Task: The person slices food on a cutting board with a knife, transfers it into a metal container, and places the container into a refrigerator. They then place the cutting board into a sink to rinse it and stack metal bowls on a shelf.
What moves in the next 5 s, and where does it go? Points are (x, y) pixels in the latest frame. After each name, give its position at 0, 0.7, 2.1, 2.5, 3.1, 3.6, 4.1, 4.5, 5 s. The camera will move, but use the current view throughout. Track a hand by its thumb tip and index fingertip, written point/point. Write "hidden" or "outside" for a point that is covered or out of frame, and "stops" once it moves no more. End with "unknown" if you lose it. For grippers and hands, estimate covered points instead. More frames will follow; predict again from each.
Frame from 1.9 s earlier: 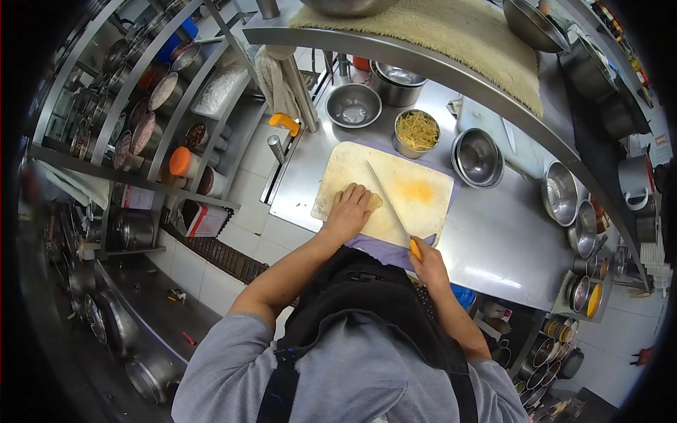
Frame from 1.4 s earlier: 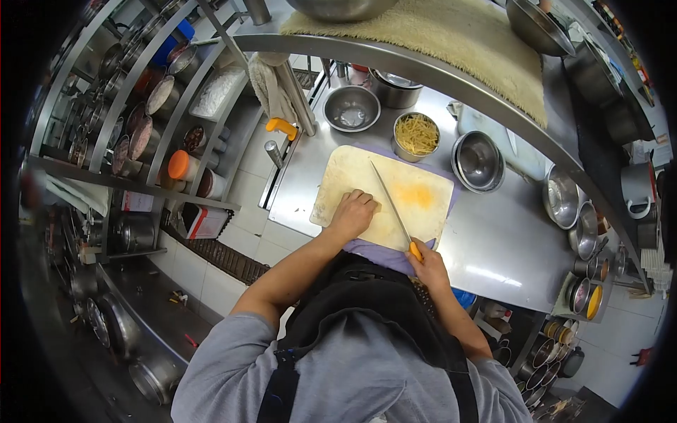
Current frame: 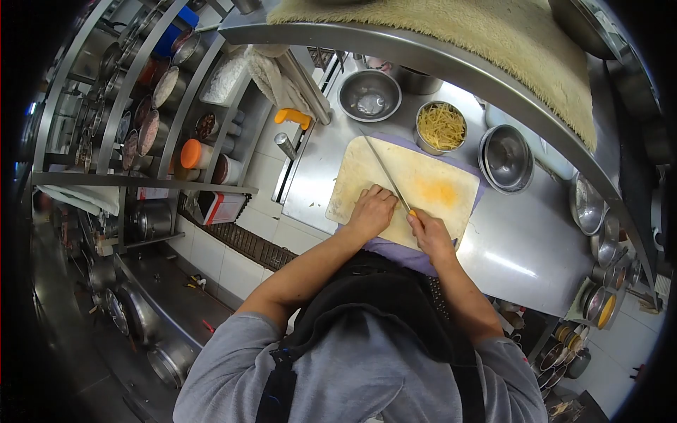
left hand: (393, 202)/(394, 199) (394, 202)/(394, 200) (394, 203)/(393, 201) (392, 205)/(394, 200) (389, 205)/(391, 200) (389, 204)/(390, 200) (388, 204)/(389, 200) (388, 205)/(389, 201) (378, 210)/(380, 201)
right hand: (410, 214)/(411, 209) (409, 215)/(410, 209) (410, 217)/(409, 214) (408, 215)/(407, 213) (403, 218)/(405, 209) (410, 226)/(412, 223) (409, 225)/(410, 222) (410, 226)/(410, 226) (402, 215)/(403, 211)

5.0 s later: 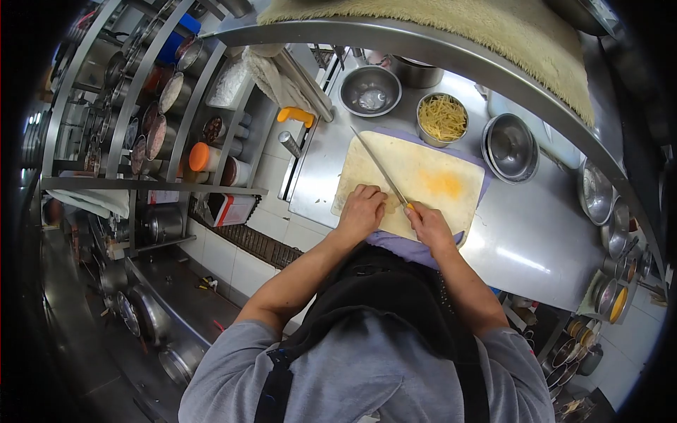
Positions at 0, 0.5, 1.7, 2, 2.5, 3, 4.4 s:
long knife with orange handle: (387, 177) (398, 198) (385, 184) (384, 184) (385, 184) (391, 191) (382, 189)
right hand: (407, 208)/(408, 204) (421, 230)/(423, 225) (406, 212)/(408, 205) (405, 217)/(408, 213) (406, 215)/(407, 210) (411, 224)/(413, 218) (400, 218)/(403, 213)

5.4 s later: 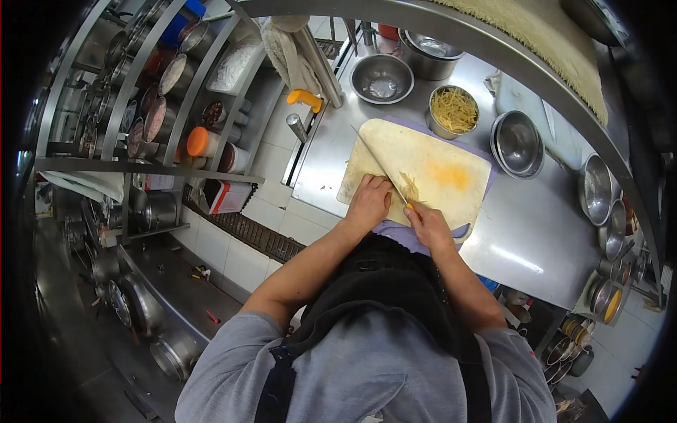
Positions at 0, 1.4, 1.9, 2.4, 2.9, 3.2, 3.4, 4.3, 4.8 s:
long knife with orange handle: (388, 178) (395, 185) (397, 190) (386, 179) (405, 210) (389, 186) (400, 199) (393, 188) (392, 190)
right hand: (407, 209)/(409, 205) (414, 217)/(415, 212) (416, 222)/(417, 218) (404, 209)/(406, 204) (427, 245)/(427, 239) (408, 218)/(410, 211) (421, 234)/(422, 229) (413, 222)/(414, 217) (411, 222)/(411, 215)

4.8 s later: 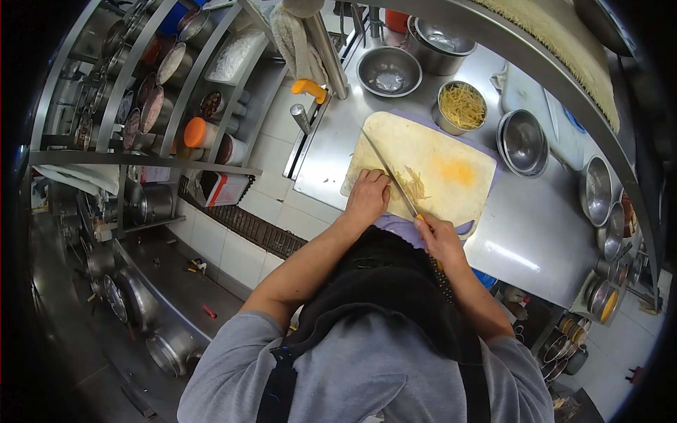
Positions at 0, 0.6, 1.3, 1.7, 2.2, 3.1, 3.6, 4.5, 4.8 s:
long knife with orange handle: (398, 185) (389, 172) stops
right hand: (417, 217)/(417, 210) (407, 205)/(408, 202) (405, 204)/(407, 199) (405, 207)/(407, 199) (402, 206)/(404, 200) (404, 204)/(405, 195) (405, 210)/(407, 202) (399, 202)/(401, 196) (403, 204)/(405, 197)

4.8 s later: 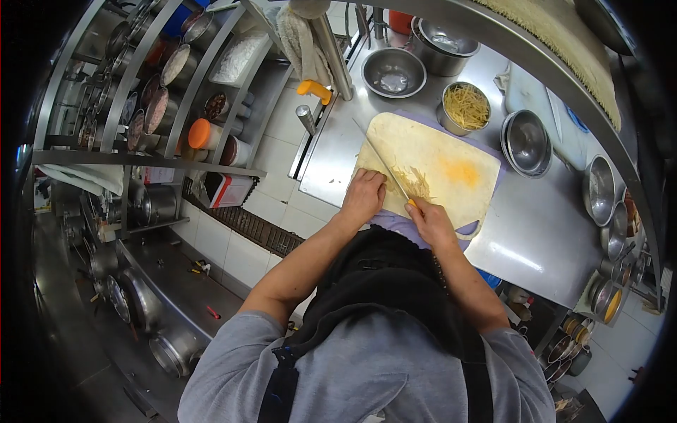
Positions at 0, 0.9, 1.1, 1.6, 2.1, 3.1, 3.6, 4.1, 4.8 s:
long knife with orange handle: (389, 171) (382, 169) (389, 179) (379, 171) (390, 168) (401, 175) (400, 175) (403, 175) (397, 165)
left hand: (382, 184)/(383, 178) (382, 183)/(385, 178) (382, 183)/(385, 177) (380, 186)/(382, 179) (380, 184)/(381, 179) (394, 185)/(395, 181) (396, 185)/(396, 183) (401, 186)/(400, 184) (401, 187)/(400, 186)
right hand: (408, 204)/(411, 197) (403, 201)/(406, 193) (410, 210)/(412, 204) (399, 203)/(402, 196) (409, 203)/(411, 195) (419, 208)/(420, 202) (420, 210)/(421, 203) (421, 210)/(422, 206) (415, 200)/(416, 197)

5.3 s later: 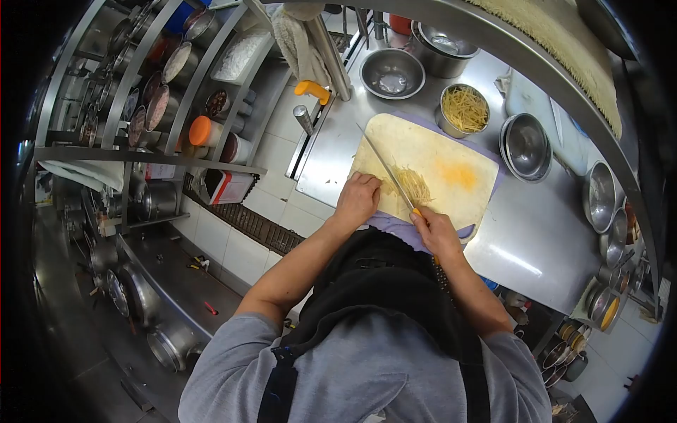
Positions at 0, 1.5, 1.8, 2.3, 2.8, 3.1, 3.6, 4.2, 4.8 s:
long knife with orange handle: (395, 179) (377, 172) (376, 171) (376, 176) (374, 174) (370, 172) (385, 176) (428, 183) (434, 180)
left hand: (376, 187)/(379, 182) (378, 186)/(378, 183) (378, 187)/(378, 185) (378, 189)/(378, 188) (377, 190)/(377, 189) (375, 196)/(375, 194) (336, 183)/(337, 178) (354, 153)/(359, 147) (341, 143)/(339, 142)
right hand: (414, 213)/(416, 207) (395, 206)/(397, 200) (395, 203)/(396, 197) (396, 207)/(398, 201) (392, 206)/(395, 200) (389, 207)/(391, 201) (402, 208)/(402, 205) (435, 221)/(438, 214) (437, 228)/(443, 218)

